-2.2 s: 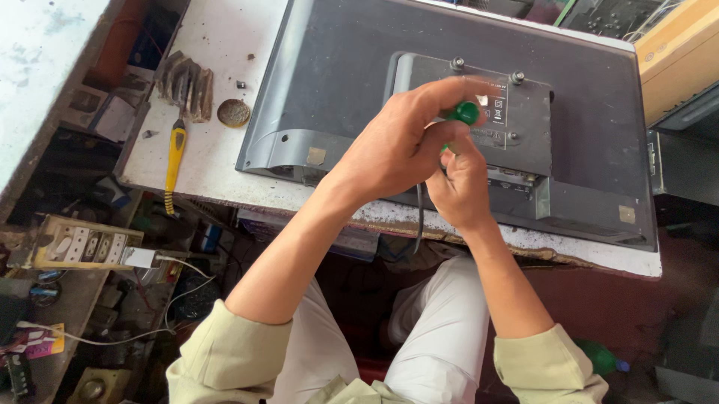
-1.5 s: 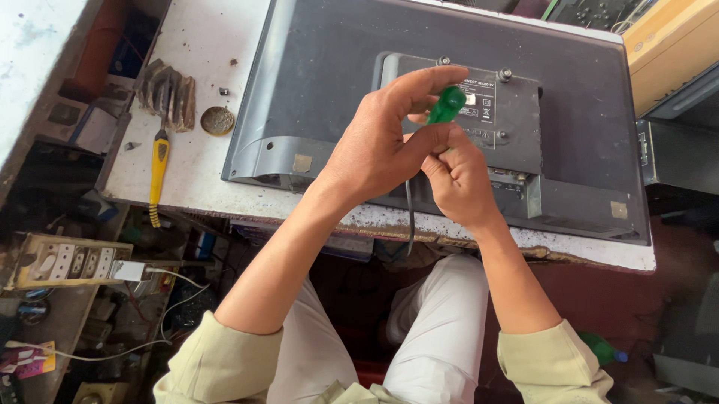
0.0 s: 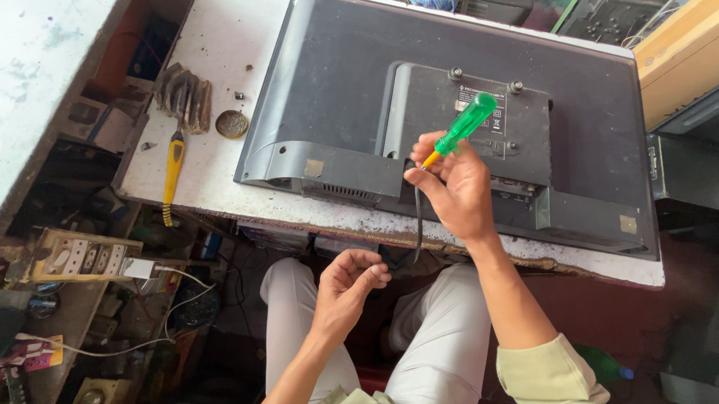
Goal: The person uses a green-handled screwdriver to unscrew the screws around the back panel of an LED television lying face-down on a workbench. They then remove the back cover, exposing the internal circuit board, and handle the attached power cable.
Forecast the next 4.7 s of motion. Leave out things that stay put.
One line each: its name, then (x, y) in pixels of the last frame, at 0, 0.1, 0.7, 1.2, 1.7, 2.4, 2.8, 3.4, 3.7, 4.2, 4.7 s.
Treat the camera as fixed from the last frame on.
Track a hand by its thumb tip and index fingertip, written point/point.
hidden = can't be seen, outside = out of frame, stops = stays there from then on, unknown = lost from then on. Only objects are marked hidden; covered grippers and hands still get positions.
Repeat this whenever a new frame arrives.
green-handled screwdriver: (451, 140) (448, 144) (454, 145) (452, 147) (452, 160) (444, 151) (452, 154) (479, 180) (461, 200) (278, 140) (256, 128)
left hand: (377, 267)/(378, 260) (380, 265)/(381, 256) (398, 231)/(405, 218) (390, 239)/(394, 229) (391, 239)/(395, 230) (387, 242)/(392, 232) (390, 248)/(395, 237) (380, 214)/(401, 213) (364, 233)/(371, 224) (243, 245)/(243, 235) (225, 240)/(228, 213)
right hand: (410, 172)/(423, 144) (415, 163)/(420, 152) (426, 162)/(428, 152) (426, 164)/(427, 156) (415, 168)/(421, 158) (412, 173)/(416, 154) (433, 167)/(424, 157) (445, 196)/(441, 182) (421, 212)/(423, 201) (247, 152)/(252, 143) (231, 145)/(245, 140)

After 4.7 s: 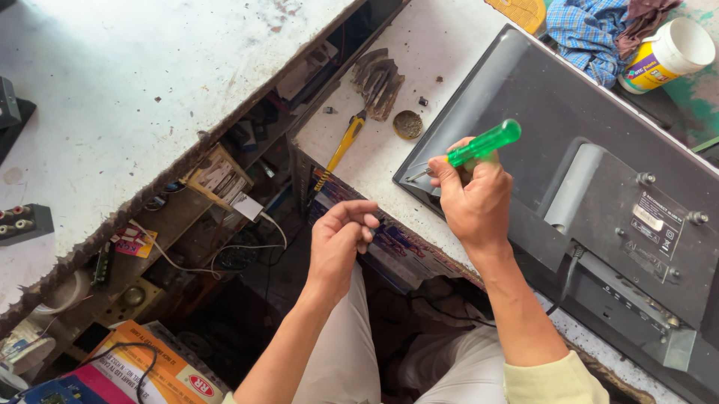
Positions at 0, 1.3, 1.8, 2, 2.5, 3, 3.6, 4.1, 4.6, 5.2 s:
green-handled screwdriver: (469, 151) (438, 128) (435, 139) (421, 140) (436, 136) (451, 142) (452, 144) (447, 143) (465, 142) (537, 143)
left hand: (361, 228)/(374, 205) (413, 168)/(414, 164) (431, 164)/(412, 161) (422, 162)/(408, 158) (412, 174)/(412, 164) (396, 182)/(400, 170) (399, 185)/(405, 171) (402, 184)/(406, 172) (406, 181)/(406, 176) (375, 182)/(381, 177)
right hand: (435, 155)/(449, 156) (440, 131)/(433, 110) (416, 166)/(428, 131) (406, 157)/(421, 140) (422, 151)/(428, 130) (425, 157)/(429, 135) (430, 159)/(432, 131) (422, 157)/(429, 138) (442, 152)/(453, 131) (514, 145)/(528, 132)

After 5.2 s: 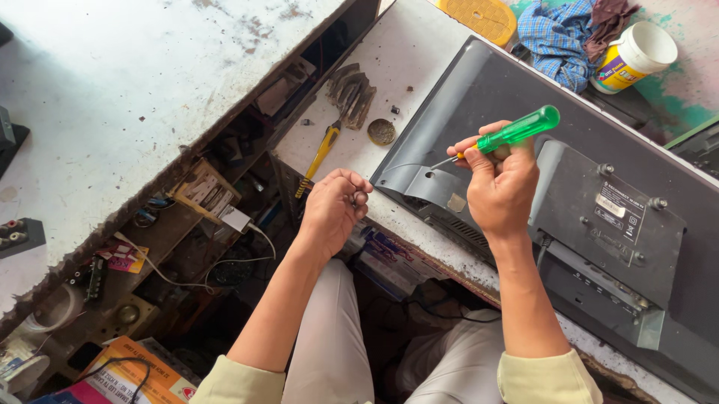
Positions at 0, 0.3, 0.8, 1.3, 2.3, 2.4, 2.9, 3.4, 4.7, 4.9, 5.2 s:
green-handled screwdriver: (492, 140) (475, 141) (477, 152) (476, 150) (458, 142) (456, 141) (464, 131) (473, 136) (462, 138) (465, 142) (471, 143)
left hand: (351, 186)/(356, 182) (388, 170)/(399, 170) (421, 176)/(437, 168) (419, 176)/(435, 169) (451, 162)/(451, 160) (455, 159)/(452, 161) (450, 158)/(438, 156) (412, 160)/(413, 151) (368, 255)/(379, 246) (366, 255)/(380, 247) (371, 251)/(384, 241)
right hand: (472, 143)/(483, 130) (457, 145)/(467, 135) (459, 152)/(472, 142) (457, 153)/(470, 142) (495, 102)/(457, 114) (458, 118)/(452, 91) (444, 149)/(447, 124) (446, 153)/(455, 129) (440, 156)/(445, 134) (440, 153)/(444, 137) (441, 153)/(452, 132)

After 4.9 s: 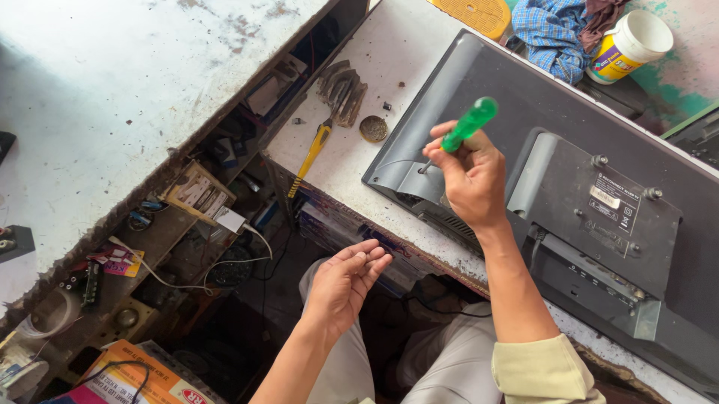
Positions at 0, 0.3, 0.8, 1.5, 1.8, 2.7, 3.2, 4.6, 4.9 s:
green-handled screwdriver: (456, 137) (462, 138) (465, 137) (467, 133) (480, 133) outside outside outside outside
left hand: (361, 253)/(375, 244) (365, 249)/(379, 239) (367, 245)/(378, 240) (370, 238)/(382, 232) (379, 226)/(392, 220) (389, 263)/(403, 254) (445, 318)/(461, 315) (473, 322)/(480, 330) (472, 320)/(479, 330)
right hand: (431, 149)/(435, 132) (433, 149)/(442, 128) (433, 156)/(440, 131) (450, 146)/(455, 121) (457, 144)/(467, 118) (702, 243)/(717, 238) outside (699, 309)/outside (709, 312)/outside

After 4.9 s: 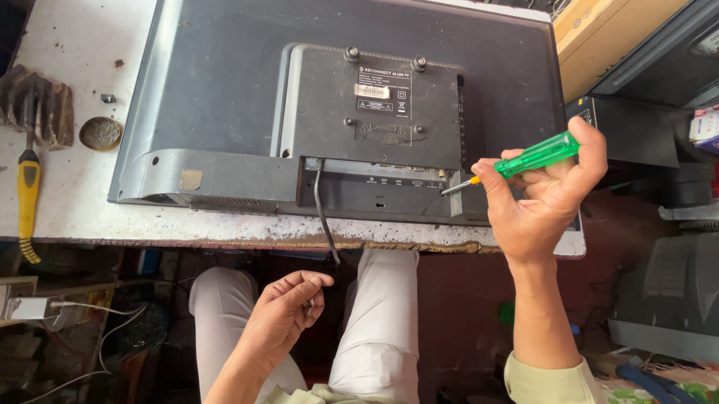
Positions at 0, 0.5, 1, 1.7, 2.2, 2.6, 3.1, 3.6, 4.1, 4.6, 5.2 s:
green-handled screwdriver: (508, 167) (507, 167) (494, 170) (473, 167) (481, 156) (480, 157) (496, 156) (500, 161) (490, 165) (503, 166) (519, 235)
left hand: (315, 277)/(327, 282) (317, 277)/(329, 281) (318, 277)/(328, 281) (400, 221)/(408, 212) (462, 180)/(460, 174) (455, 193)/(448, 174) (411, 255)/(417, 253) (406, 250)/(415, 247) (407, 249)/(417, 246) (411, 245)/(420, 243) (431, 244)/(444, 247)
right hand: (480, 165)/(571, 132) (478, 167)/(567, 134) (469, 178)/(527, 141) (495, 143)/(482, 158) (510, 163)/(528, 88) (449, 172)/(462, 156) (468, 173)/(481, 144) (457, 178)/(472, 148) (457, 174)/(468, 146) (475, 179)/(487, 144) (484, 244)/(499, 222)

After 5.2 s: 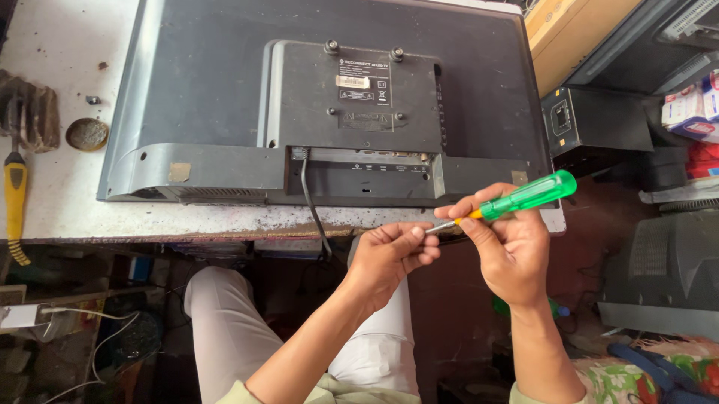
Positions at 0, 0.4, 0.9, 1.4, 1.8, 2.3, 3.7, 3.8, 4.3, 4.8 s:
green-handled screwdriver: (498, 206) (662, 183) (613, 163) (611, 162) (594, 148) (608, 142) (597, 137) (597, 133) (594, 136) (600, 144)
left hand: (417, 226)/(431, 228) (391, 269)/(405, 259) (338, 286)/(351, 281) (365, 278)/(376, 282) (368, 280)/(378, 282) (374, 280)/(385, 284) (567, 163)/(557, 158) (567, 163)/(559, 158) (569, 162)/(552, 153) (559, 180)/(543, 178)
right hand: (466, 219)/(478, 196) (626, 171)/(656, 163) (587, 161)/(605, 152) (585, 158)/(603, 150) (567, 151)/(580, 141) (674, 108)/(637, 112) (634, 130)/(632, 104) (602, 137)/(621, 105) (581, 154)/(601, 116) (578, 156)/(589, 132)

